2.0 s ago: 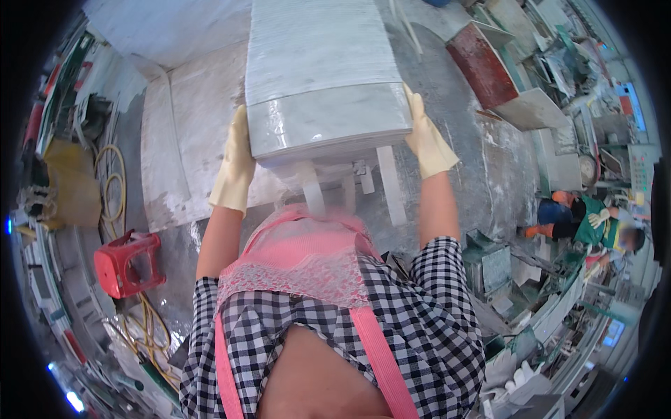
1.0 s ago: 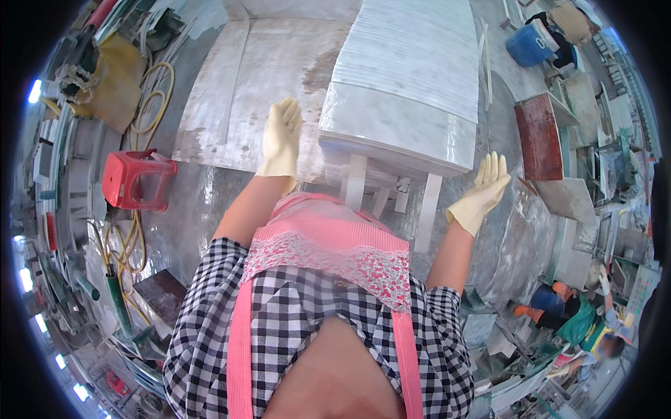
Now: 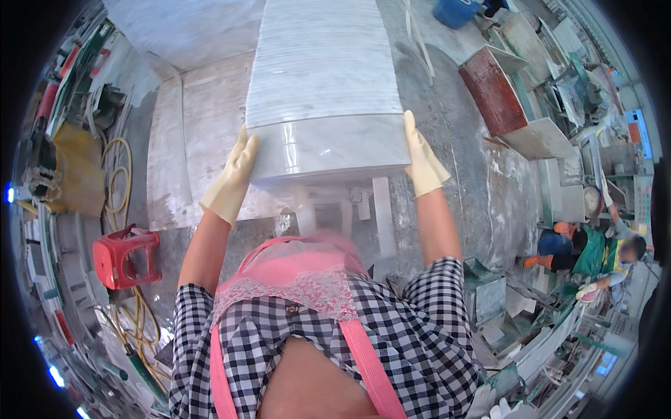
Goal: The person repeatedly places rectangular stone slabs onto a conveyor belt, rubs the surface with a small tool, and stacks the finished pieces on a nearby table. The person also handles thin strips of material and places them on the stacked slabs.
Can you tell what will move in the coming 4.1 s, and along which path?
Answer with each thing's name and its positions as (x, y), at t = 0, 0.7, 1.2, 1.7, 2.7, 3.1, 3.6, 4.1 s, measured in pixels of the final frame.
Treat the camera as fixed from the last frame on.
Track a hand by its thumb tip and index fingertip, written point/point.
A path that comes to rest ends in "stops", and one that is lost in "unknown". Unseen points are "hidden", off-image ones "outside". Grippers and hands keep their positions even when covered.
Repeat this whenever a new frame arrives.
left hand: (254, 135)/(255, 122) (256, 135)/(252, 121) (274, 149)/(268, 120) (272, 143)/(269, 116) (210, 272)/(212, 271) (234, 231)/(233, 227) (266, 236)/(266, 236) (290, 253)/(282, 253)
right hand: (420, 113)/(402, 109) (402, 111)/(390, 106) (364, 135)/(367, 106) (341, 133)/(346, 108) (296, 133)/(301, 107) (394, 144)/(392, 122) (421, 283)/(417, 279) (442, 256)/(438, 256)

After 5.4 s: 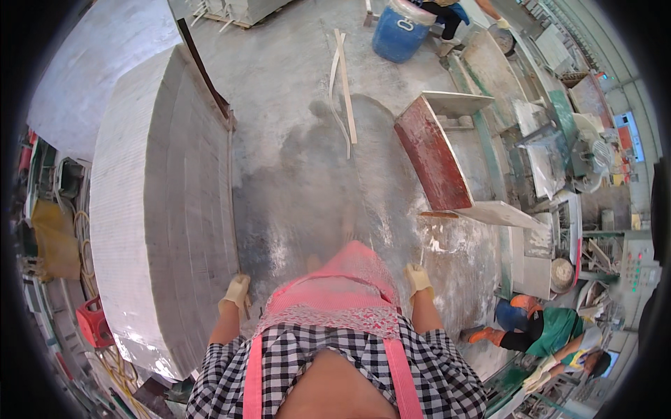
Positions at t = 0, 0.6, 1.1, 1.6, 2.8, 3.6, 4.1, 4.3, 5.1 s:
long beige strip: (346, 86) (346, 86) (352, 117) (342, 97) (321, 86) (247, 134) (101, 176) (55, 211) (88, 247)
long white strip: (331, 89) (331, 89) (331, 89) (335, 93) (317, 69) (236, 132) (90, 177) (53, 214) (106, 236)
left hand: (250, 280)/(252, 281) (257, 239)/(258, 247) (257, 236)/(256, 250) (273, 179)/(271, 191) (300, 136)/(300, 146) (281, 304)/(274, 279) (213, 391)/(189, 386) (179, 405)/(160, 403) (143, 374)/(127, 367)
right hand: (406, 263)/(404, 265) (373, 150)/(381, 151) (344, 146)/(364, 137) (339, 139)/(343, 141) (331, 60)/(317, 65) (240, 51)/(225, 62) unknown

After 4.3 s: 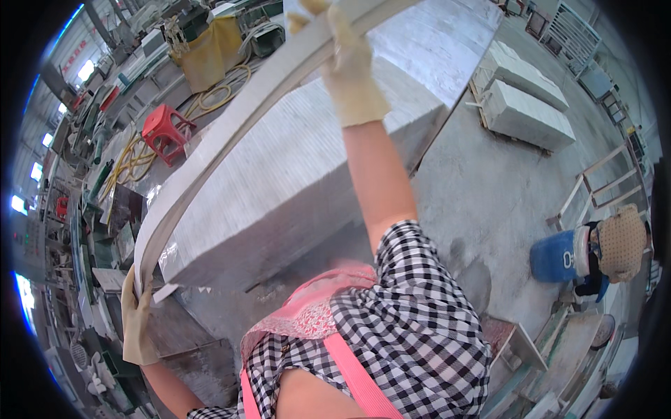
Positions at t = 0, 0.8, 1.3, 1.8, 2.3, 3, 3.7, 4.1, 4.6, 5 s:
long beige strip: (257, 108) (241, 151) (241, 151) (241, 151) (241, 151) (245, 170) (282, 141) (286, 139) (289, 137) (281, 142)
long white strip: (250, 98) (253, 137) (216, 128) (311, 150) (314, 181) (276, 207) (308, 177) stops
left hand: (149, 287)/(138, 265) (152, 230)/(148, 208) (136, 252)/(130, 226) (187, 263)/(184, 238) (184, 270)/(181, 247) (195, 224)/(189, 204) (187, 196)/(186, 191) (185, 202)/(186, 192) (190, 200)/(190, 188) (190, 194)/(188, 180)
right hand: (339, 12)/(313, 5) (338, 90)/(335, 99) (305, 74)/(287, 74) (387, 98)/(368, 97) (398, 124)/(401, 126) (363, 129)/(375, 113) (360, 131)/(373, 115) (355, 129)/(367, 115) (365, 128)/(377, 114) (366, 127)/(378, 113)

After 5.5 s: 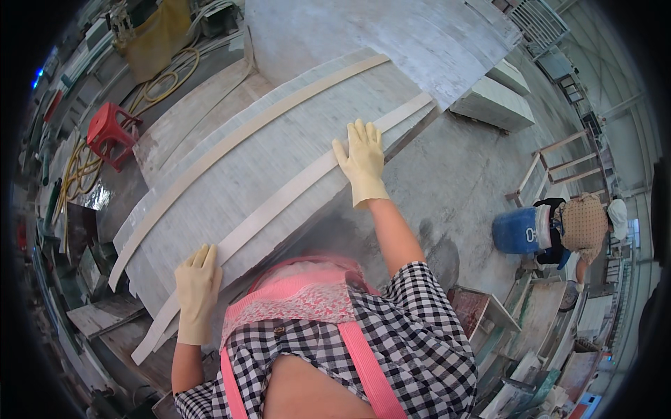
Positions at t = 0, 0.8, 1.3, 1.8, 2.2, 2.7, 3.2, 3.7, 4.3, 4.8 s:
long white strip: (288, 193) (235, 235) (222, 240) (195, 279) (195, 279) (193, 265) (228, 241) (229, 252) (203, 261) (214, 248)
left hand: (217, 269)/(212, 244) (206, 272)/(200, 260) (205, 266)/(201, 256) (182, 311)/(164, 301) (181, 320)/(160, 309) (137, 312)/(128, 306) (194, 285)/(187, 284) (197, 295)/(201, 286) (188, 325)/(188, 324) (255, 383)/(258, 375)
right hand: (336, 142)/(351, 126) (338, 137)/(347, 122) (333, 134)/(343, 117) (275, 142)/(268, 114) (211, 197)/(205, 168) (213, 207)/(201, 183) unknown

